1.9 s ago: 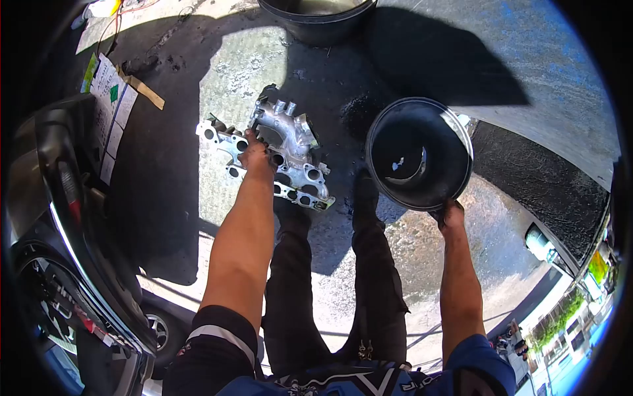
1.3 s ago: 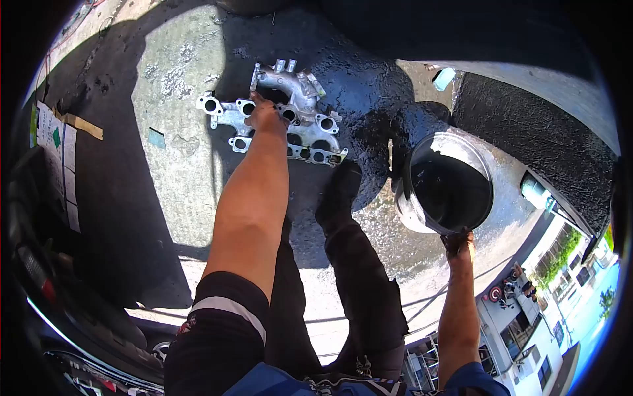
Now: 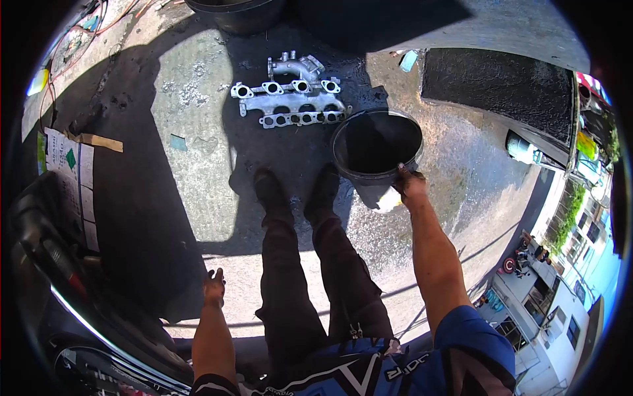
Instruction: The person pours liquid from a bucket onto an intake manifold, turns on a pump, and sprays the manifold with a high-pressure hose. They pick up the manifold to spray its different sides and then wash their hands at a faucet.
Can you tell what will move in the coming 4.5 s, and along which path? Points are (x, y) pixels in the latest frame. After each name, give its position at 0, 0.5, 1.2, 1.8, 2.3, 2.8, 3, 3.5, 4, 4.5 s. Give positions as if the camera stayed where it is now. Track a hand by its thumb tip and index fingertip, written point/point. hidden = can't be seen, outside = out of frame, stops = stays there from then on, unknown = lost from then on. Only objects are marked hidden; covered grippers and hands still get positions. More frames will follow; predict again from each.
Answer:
dark plastic bucket: (377, 153) (372, 157) (360, 156) (351, 157) (334, 153) (330, 154) (337, 151) (415, 127) (437, 127) (437, 127)
left hand: (220, 267)/(214, 269) (232, 274)/(226, 275) (234, 279)/(229, 280) (232, 280)/(228, 281) (231, 281)/(227, 281) (231, 283)/(228, 283) (229, 282)/(226, 283) (225, 271)/(218, 271) (224, 255)/(213, 254) (183, 137)/(165, 125)
right hand: (400, 163)/(401, 168) (389, 160)/(395, 167) (374, 158)/(383, 165) (361, 159)/(373, 165) (340, 158)/(357, 161) (335, 156)/(351, 160) (347, 151)/(361, 158) (445, 149)/(437, 149) (430, 164)/(424, 162) (538, 152)/(538, 143)

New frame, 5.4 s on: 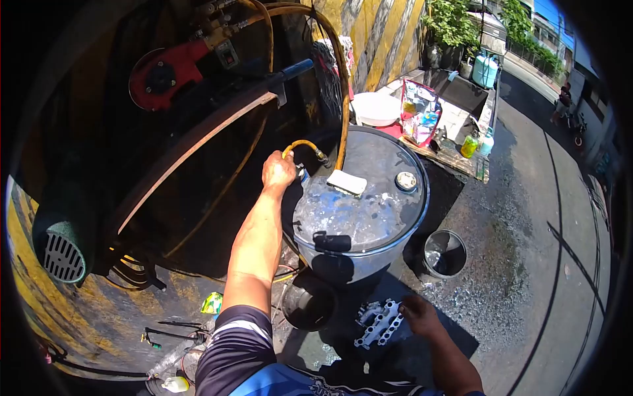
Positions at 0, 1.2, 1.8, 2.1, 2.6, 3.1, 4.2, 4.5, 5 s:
yellow pressure hose with spray nozzle: (300, 144) (311, 202) (311, 204) (314, 203) (315, 204) (312, 205) (409, 379) outside outside
left hand: (291, 153)/(283, 161) (314, 217)/(311, 216) (309, 219)/(305, 218) (312, 220)/(307, 219) (313, 220)/(308, 222) (311, 219)/(307, 220) outside outside outside
right hand: (400, 310)/(403, 301) (260, 68)/(254, 56) (254, 51)/(250, 49) (258, 48)/(256, 46) (255, 48)/(255, 46) (268, 61)/(269, 53) outside/(400, 388) outside outside

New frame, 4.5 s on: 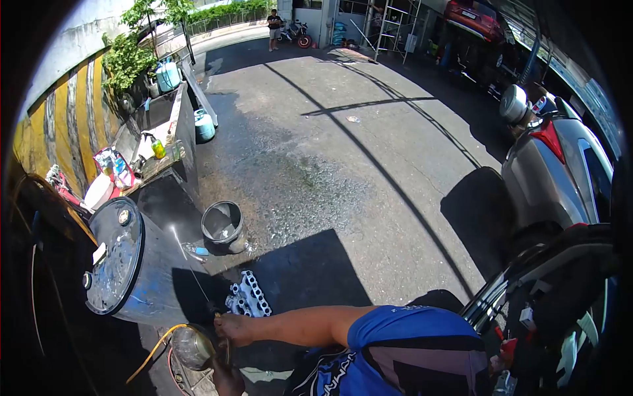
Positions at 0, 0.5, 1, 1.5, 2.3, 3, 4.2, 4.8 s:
yellow pressure hose with spray nozzle: (224, 342) (249, 357) (230, 375) (221, 356) (194, 379) (213, 394) (203, 377) (217, 381)
left hand: (233, 365)/(221, 355) outside outside outside outside outside (170, 388)/(169, 389) outside
right hand: (225, 345)/(226, 336) (256, 317)/(259, 317) (238, 337)/(240, 338) (234, 311)/(237, 310) (203, 355)/(208, 354) (227, 382)/(232, 379) (224, 361)/(227, 360) (228, 362)/(233, 360)

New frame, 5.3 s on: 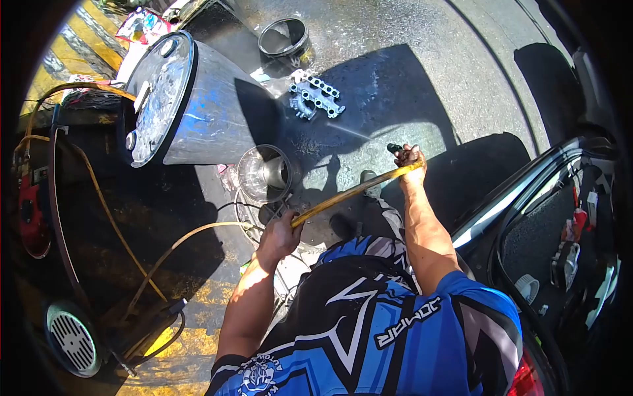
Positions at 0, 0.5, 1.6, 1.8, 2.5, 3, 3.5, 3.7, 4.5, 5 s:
yellow pressure hose with spray nozzle: (360, 188) (397, 240) (400, 246) (399, 246) (399, 245) (377, 221) (328, 219) (324, 214) (325, 175) (321, 174)
left hand: (301, 223)/(295, 215) (352, 248)/(349, 239) (365, 250)/(359, 243) (366, 250)/(360, 243) (364, 248)/(359, 242) (308, 248)/(305, 245) (284, 265)/(283, 263) (281, 262)/(279, 260) (278, 231)/(275, 231) (279, 232)/(276, 230)
right hand: (416, 146)/(406, 148) (435, 215)/(423, 214) (433, 222)/(424, 220) (432, 222)/(424, 220) (434, 222)/(425, 219) (429, 167)/(419, 163) (359, 152)/(358, 152) (352, 148)/(352, 146) (347, 115)/(350, 113) (334, 109)/(336, 107)

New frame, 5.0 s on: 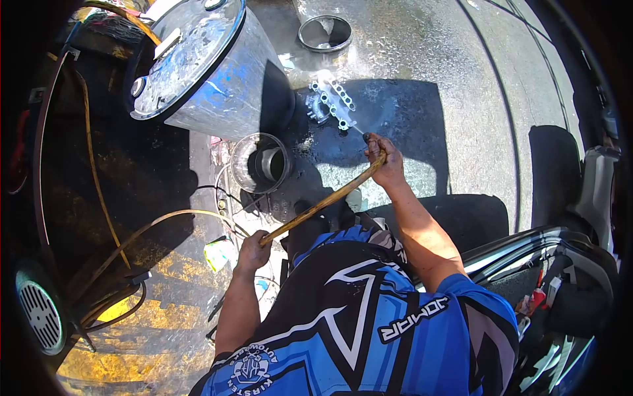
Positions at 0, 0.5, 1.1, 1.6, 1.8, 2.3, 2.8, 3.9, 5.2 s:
yellow pressure hose with spray nozzle: (331, 199) (332, 192) (333, 188) (333, 189) (334, 188) (333, 185) (332, 182) (329, 178) (329, 177)
right hand: (368, 143)/(369, 140) (367, 137)/(367, 133) (367, 133)/(367, 129) (366, 131)/(366, 127) (366, 128)/(366, 127) (363, 125)/(363, 125) (361, 121)/(361, 121) (354, 116)/(354, 112) (357, 114)/(359, 111)

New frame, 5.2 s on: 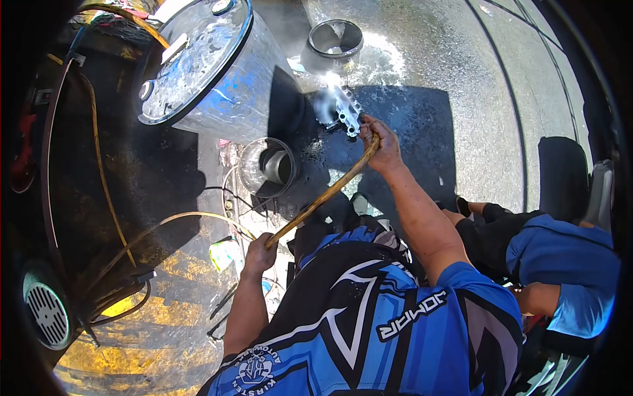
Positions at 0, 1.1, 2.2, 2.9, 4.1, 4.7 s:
yellow pressure hose with spray nozzle: (331, 191) (332, 191) (336, 190) (339, 190) (344, 192) (346, 195)
left hand: (276, 241)/(273, 239) (277, 241)/(275, 240) (280, 243)/(277, 241) (285, 241)/(280, 243) (288, 243)/(284, 242) (290, 245)/(286, 242)
right hand: (361, 129)/(364, 126) (364, 131)/(368, 123) (369, 132)/(373, 127) (374, 134)/(379, 129) (379, 138)/(382, 131) (385, 141)/(387, 136)

